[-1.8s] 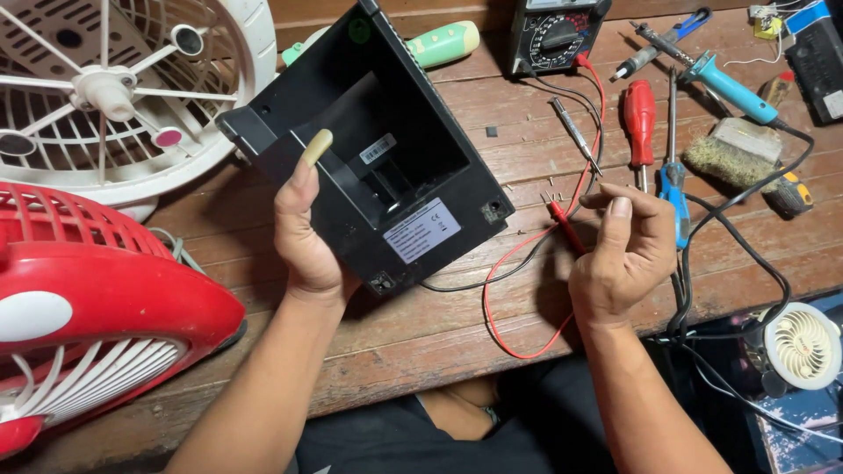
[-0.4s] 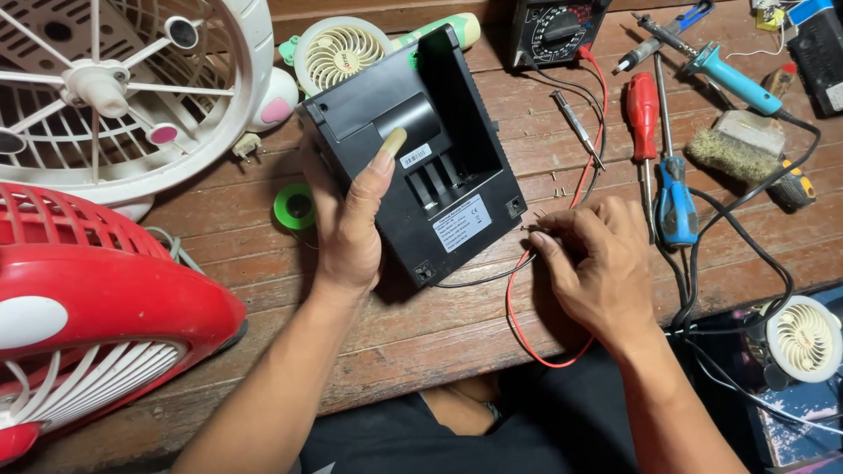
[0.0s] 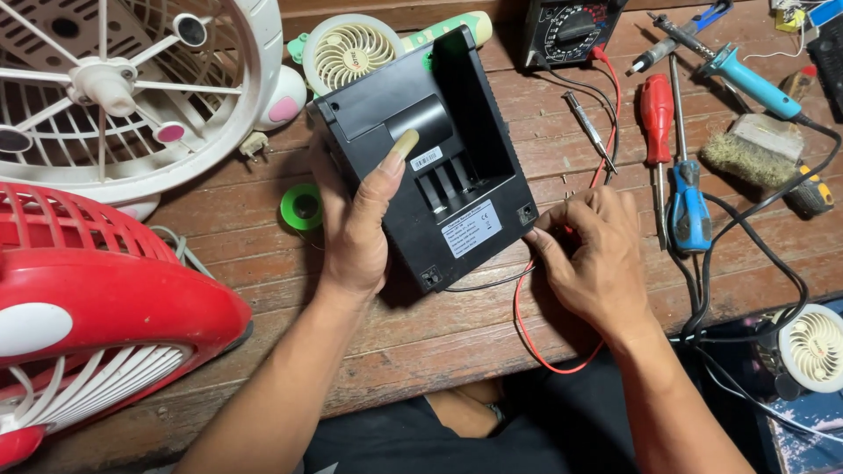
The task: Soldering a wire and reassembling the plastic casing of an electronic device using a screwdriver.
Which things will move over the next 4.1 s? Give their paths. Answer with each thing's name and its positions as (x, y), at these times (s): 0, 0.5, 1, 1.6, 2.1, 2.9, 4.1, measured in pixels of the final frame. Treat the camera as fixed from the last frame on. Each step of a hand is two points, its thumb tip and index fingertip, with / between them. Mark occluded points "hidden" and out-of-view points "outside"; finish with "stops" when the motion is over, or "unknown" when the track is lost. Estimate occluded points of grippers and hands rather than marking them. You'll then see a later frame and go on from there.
black plastic device casing: (425, 161) (427, 160) (423, 156) (414, 151) (420, 153) (471, 193) (494, 206)
tiny silver screw: hidden hidden (586, 206) (604, 180) (603, 182) (592, 198) hidden
left hand: (409, 153)/(354, 99) (411, 153)/(357, 98) (384, 157)/(353, 101) (375, 158)/(374, 125) (389, 157)/(361, 103) (448, 212)/(409, 111) (483, 243)/(398, 116)
right hand: (529, 232)/(541, 230) (615, 207)/(613, 212) (587, 210)/(622, 184) (617, 186)/(619, 173) (608, 188)/(613, 181) (605, 199)/(605, 197) (603, 200)/(603, 198)

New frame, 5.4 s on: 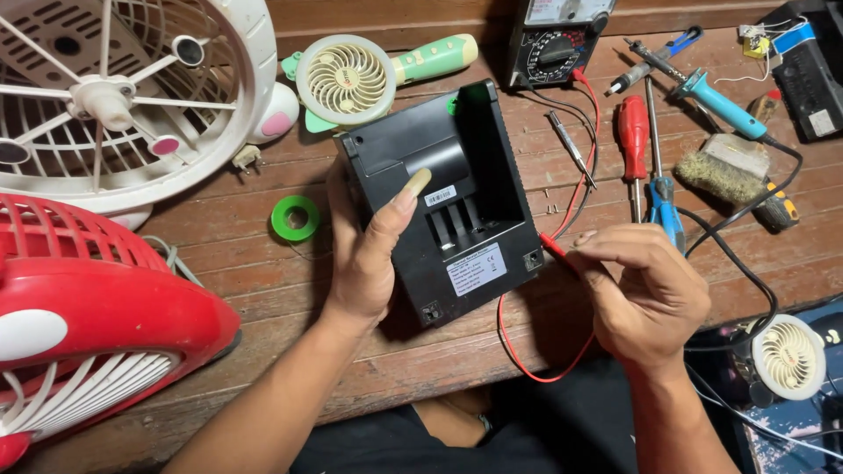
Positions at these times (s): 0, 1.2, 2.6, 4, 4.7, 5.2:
black plastic device casing: (444, 200) (438, 197) (438, 193) (440, 192) (440, 177) (437, 156)
small silver precision screwdriver: (570, 147) (570, 147) (570, 147) (563, 135) (651, 155) (637, 111)
tiny silver screw: (570, 250) (528, 251) hidden hidden hidden hidden
left hand: (411, 196)/(381, 149) (427, 197)/(371, 140) (424, 193)/(372, 140) (419, 191)/(375, 140) (411, 184)/(373, 143) (409, 160)/(361, 129)
right hand: (577, 250)/(585, 253) (530, 259)/(551, 230) (546, 267)/(535, 267) (565, 152)/(574, 139) (639, 182)/(653, 149) (628, 116)/(632, 107)

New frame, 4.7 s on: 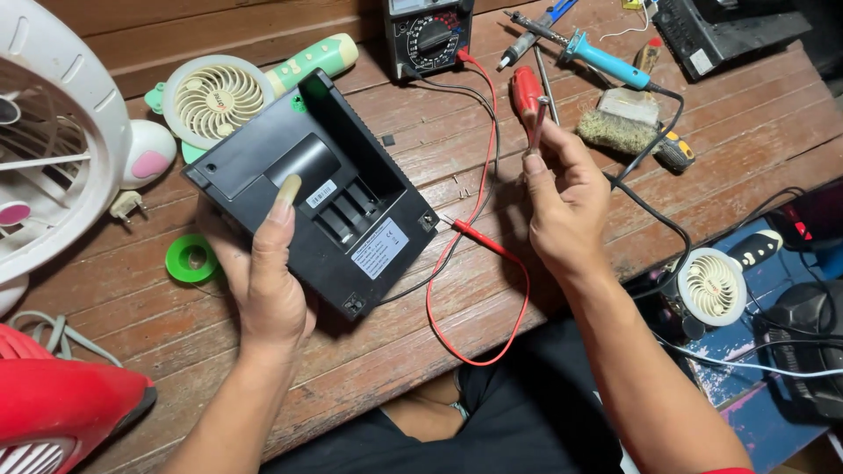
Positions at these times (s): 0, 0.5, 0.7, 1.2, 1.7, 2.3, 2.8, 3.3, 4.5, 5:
black plastic device casing: (319, 194) (314, 172) (311, 170) (311, 166) (309, 166) (306, 168) (302, 174) (301, 184) (296, 189) (293, 190)
small silver precision screwdriver: (537, 128) (505, 87) (510, 103) (489, 158) (473, 156) (458, 166) (460, 181) (473, 198) (463, 204) (452, 204)
left hand: (285, 208)/(238, 172) (278, 182)/(225, 159) (287, 184)/(220, 158) (293, 179)/(224, 154) (294, 177)/(220, 153) (302, 179)/(212, 155) (310, 190)/(203, 163) (318, 195)/(193, 175) (314, 199)/(189, 181) (308, 199)/(192, 179)
right hand: (531, 157)/(537, 122) (497, 96)/(501, 86) (507, 107)/(516, 99) (499, 169)/(554, 141) (485, 164)/(535, 143) (471, 174)/(518, 152) (467, 179)/(506, 162) (461, 194)/(523, 202) (485, 187)/(494, 195) (493, 180)/(485, 196)

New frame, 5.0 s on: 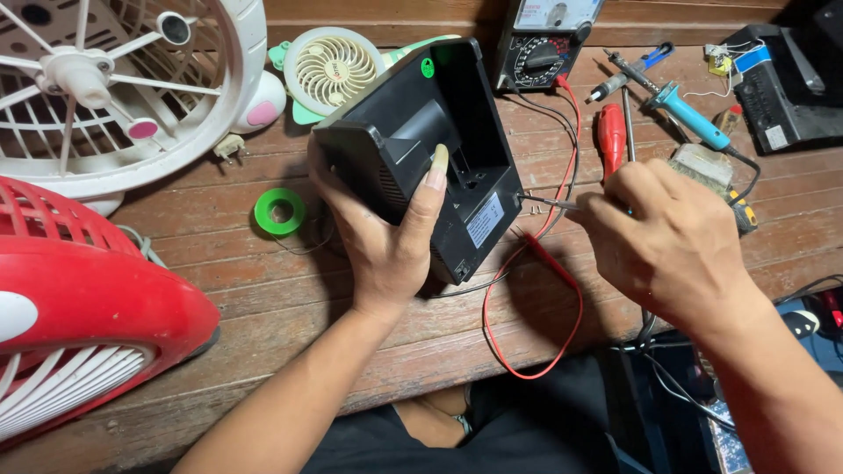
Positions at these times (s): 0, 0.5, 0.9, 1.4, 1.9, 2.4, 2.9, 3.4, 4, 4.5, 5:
small silver precision screwdriver: (569, 205) (536, 209) (567, 219) (541, 207) (535, 206) (533, 204) (554, 192) (572, 200) (554, 211) (546, 208) (535, 204)
left hand: (440, 169)/(331, 127) (451, 190)/(322, 137) (461, 190)/(325, 134) (462, 189)/(327, 132) (462, 192)/(327, 134) (463, 194)/(331, 135) (425, 172)/(325, 129) (416, 168)/(324, 121) (418, 172)/(336, 128) (410, 170)/(332, 134) (411, 169)/(327, 129)
right hand: (596, 194)/(583, 207) (570, 228)/(552, 201) (533, 227)/(558, 219) (555, 216)/(573, 224) (531, 249)/(551, 205) (546, 206)/(547, 210) (561, 197)/(564, 196) (552, 214)/(571, 212) (533, 221)/(540, 203) (536, 211)/(543, 203) (530, 211)/(543, 199)

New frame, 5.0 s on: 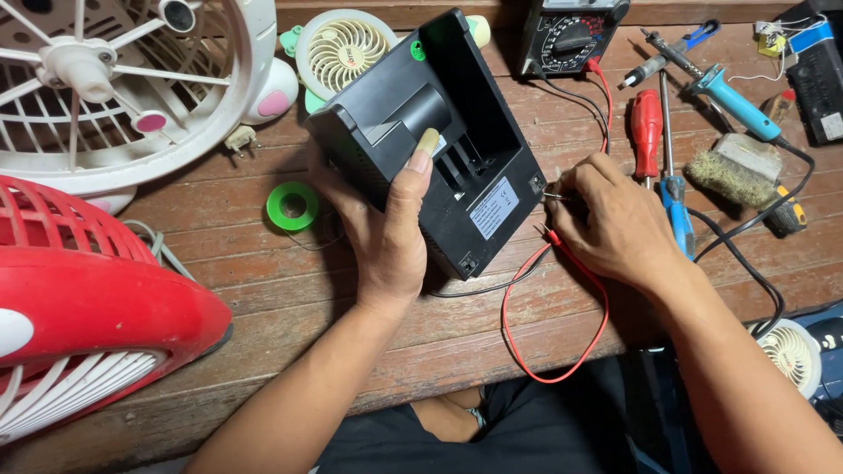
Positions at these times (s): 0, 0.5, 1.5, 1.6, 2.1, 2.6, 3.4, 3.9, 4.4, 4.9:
black plastic device casing: (432, 145) (435, 143) (425, 144) (423, 143) (419, 144) (423, 145) (427, 145) (430, 145) (429, 145) (409, 133)
small silver precision screwdriver: (558, 196) (616, 189) (548, 269) (547, 272) (537, 287) (529, 273) (519, 280) (511, 286) (509, 283) (540, 279)
tiny silver screw: (547, 195) (559, 183) (479, 266) (475, 264) hidden hidden hidden hidden hidden hidden
left hand: (426, 161)/(337, 117) (422, 161)/(340, 117) (424, 161)/(329, 120) (423, 160)/(328, 119) (431, 156)/(326, 120) (432, 159)/(329, 122) (433, 164)/(335, 121) (435, 162)/(336, 122) (444, 162)/(333, 122) (445, 165)/(297, 132)
right hand: (553, 203)/(567, 191) (574, 199)/(575, 172) (495, 266)/(492, 265) (494, 263)/(504, 259) (490, 266)/(511, 255) (484, 269)/(509, 237) (551, 284)/(536, 292) (544, 291)/(526, 298) (541, 288)/(523, 295) (518, 279)/(521, 249)

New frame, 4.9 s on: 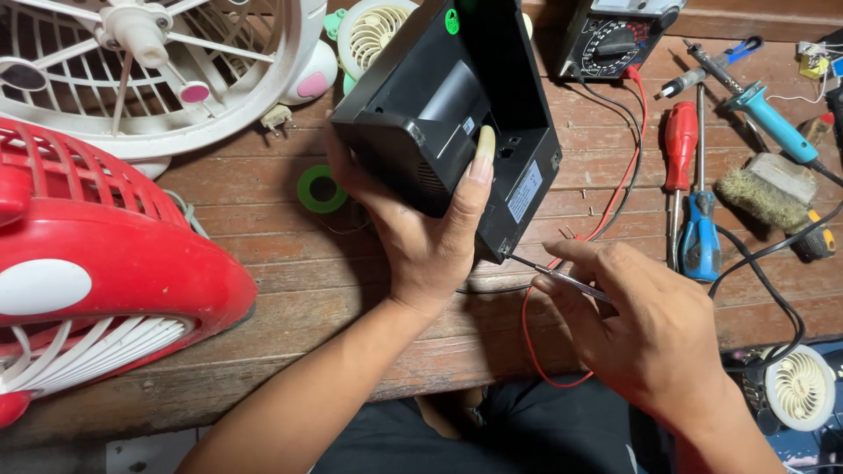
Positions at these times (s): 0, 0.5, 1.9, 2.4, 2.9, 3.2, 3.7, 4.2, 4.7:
black plastic device casing: (454, 121) (454, 118) (462, 123) (461, 124) (458, 124) (461, 126) (462, 130) (519, 178) (538, 205)
small silver precision screwdriver: (569, 282) (531, 259) (558, 277) (559, 277) (553, 275) (531, 269) (562, 276) (647, 229) (622, 213)
left hand: (488, 157)/(341, 111) (496, 157)/(338, 117) (501, 172)/(344, 124) (503, 171)/(343, 125) (503, 167)/(341, 123) (503, 173)/(342, 124) (496, 163)/(351, 123) (510, 180)/(450, 110) (531, 199)/(485, 121)
right hand: (546, 280)/(552, 249) (540, 269)/(546, 266) (541, 279)/(555, 273) (539, 281)/(553, 268) (539, 288)/(543, 254) (552, 278)/(549, 284) (556, 285)/(560, 274) (653, 240)/(655, 232) (595, 226)/(615, 223)

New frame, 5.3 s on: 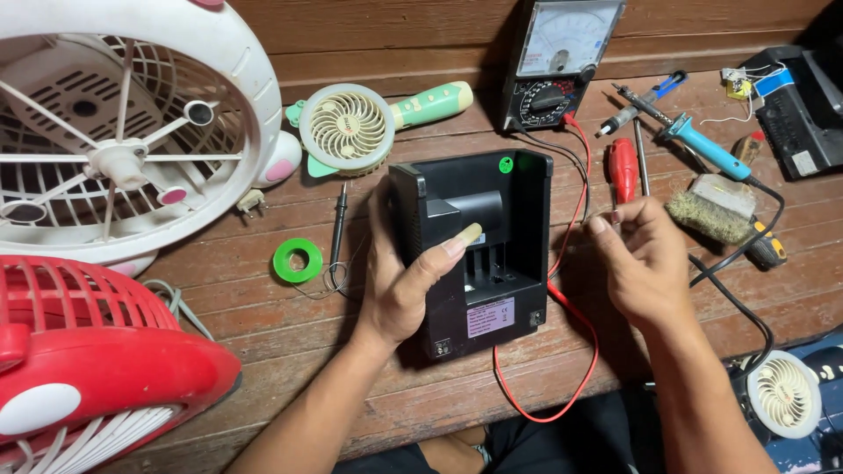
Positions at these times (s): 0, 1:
small silver precision screwdriver: (606, 220) (518, 105)
right hand: (596, 223)/(612, 224) (515, 155)/(508, 135)

